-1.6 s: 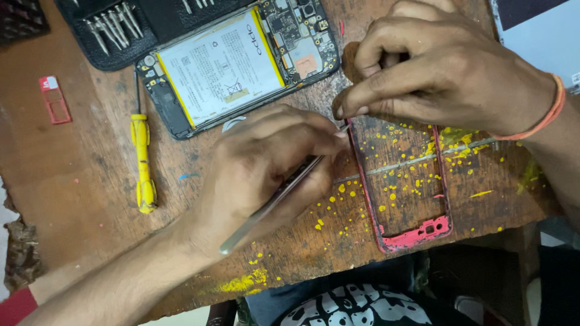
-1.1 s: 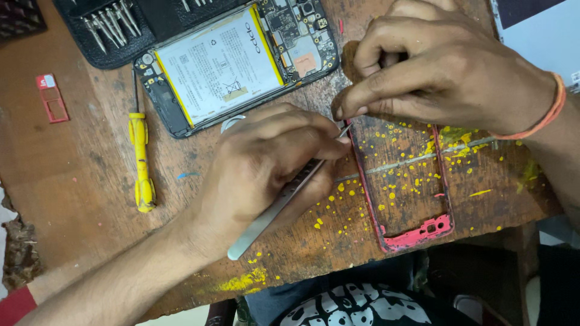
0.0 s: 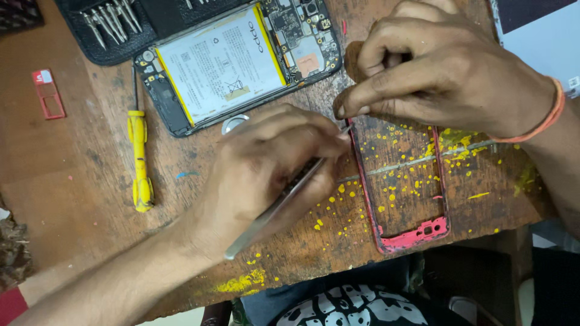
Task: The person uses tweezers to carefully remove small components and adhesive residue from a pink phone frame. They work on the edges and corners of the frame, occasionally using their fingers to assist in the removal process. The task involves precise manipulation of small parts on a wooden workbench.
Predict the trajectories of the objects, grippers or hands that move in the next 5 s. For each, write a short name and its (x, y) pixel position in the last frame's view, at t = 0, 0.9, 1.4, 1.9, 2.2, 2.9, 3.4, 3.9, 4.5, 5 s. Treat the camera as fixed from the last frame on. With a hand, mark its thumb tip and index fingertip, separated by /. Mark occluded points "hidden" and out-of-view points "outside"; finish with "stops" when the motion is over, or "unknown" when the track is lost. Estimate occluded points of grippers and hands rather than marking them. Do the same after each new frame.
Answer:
left hand: (335, 170)/(339, 155) (332, 167)/(333, 153) (338, 165)/(338, 158) (335, 167)/(334, 154) (332, 166)/(336, 154) (335, 167)/(337, 167) (335, 169)/(337, 161) (330, 172)/(334, 160) (333, 169)/(333, 157) (326, 168)/(330, 158)
right hand: (367, 121)/(351, 111) (370, 117)/(350, 108) (369, 118)/(349, 106) (370, 118)/(351, 107) (369, 118)/(350, 107) (368, 117)/(351, 107) (367, 117)/(352, 104) (366, 117)/(348, 105) (363, 116)/(346, 102) (360, 115)/(345, 99)

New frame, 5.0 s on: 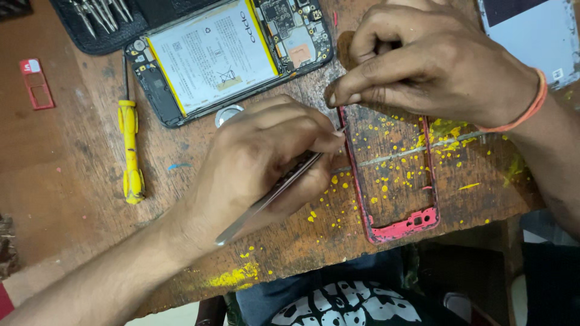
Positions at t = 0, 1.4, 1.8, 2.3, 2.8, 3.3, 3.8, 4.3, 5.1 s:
metal tweezers: (281, 186) (283, 186) (282, 186) (281, 186) (282, 186) (308, 170) (299, 139) (296, 146) (256, 124)
pink phone frame: (388, 155) (388, 156) (388, 156) (388, 156) (388, 155) (395, 159) (396, 153) (353, 178) (331, 165)
left hand: (322, 161)/(325, 151) (324, 161)/(325, 155) (325, 157)/(327, 154) (325, 161)/(326, 153) (323, 160)/(326, 154) (321, 162)/(333, 127) (308, 128)/(311, 116) (350, 152)/(317, 125) (311, 145)/(306, 134)
right hand: (356, 110)/(341, 94) (358, 108)/(342, 94) (361, 106)/(344, 93) (359, 108)/(344, 94) (359, 106)/(344, 92) (366, 109)/(354, 94) (400, 109)/(367, 101) (382, 117)/(364, 99) (365, 110)/(356, 89)

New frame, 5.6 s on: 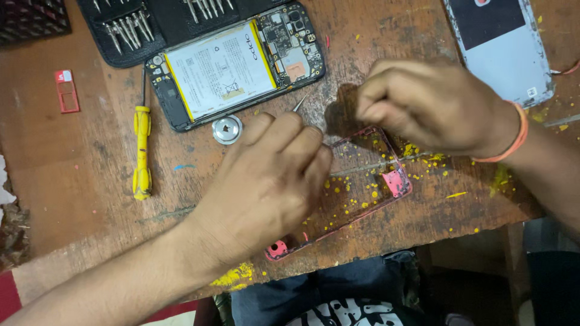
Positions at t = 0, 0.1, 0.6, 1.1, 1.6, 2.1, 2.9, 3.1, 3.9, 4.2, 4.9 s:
metal tweezers: (264, 156) (263, 155) (260, 159) (257, 152) (257, 152) (256, 150) (269, 153) (276, 152) hidden hidden (272, 157)
left hand: (315, 177)/(315, 161) (312, 179)/(310, 164) (325, 175)/(311, 161) (315, 172)/(314, 155) (318, 174)/(316, 154) (316, 178)/(337, 148) (324, 176)/(348, 151) (322, 176)/(342, 155) (329, 173)/(354, 146) (321, 173)/(346, 153) (324, 172)/(349, 152)
right hand: (362, 121)/(368, 110) (373, 103)/(378, 95) (369, 151)/(366, 133) (368, 158)/(362, 137) (376, 152)/(358, 132) (375, 163)/(358, 133) (370, 158)/(370, 138) stops

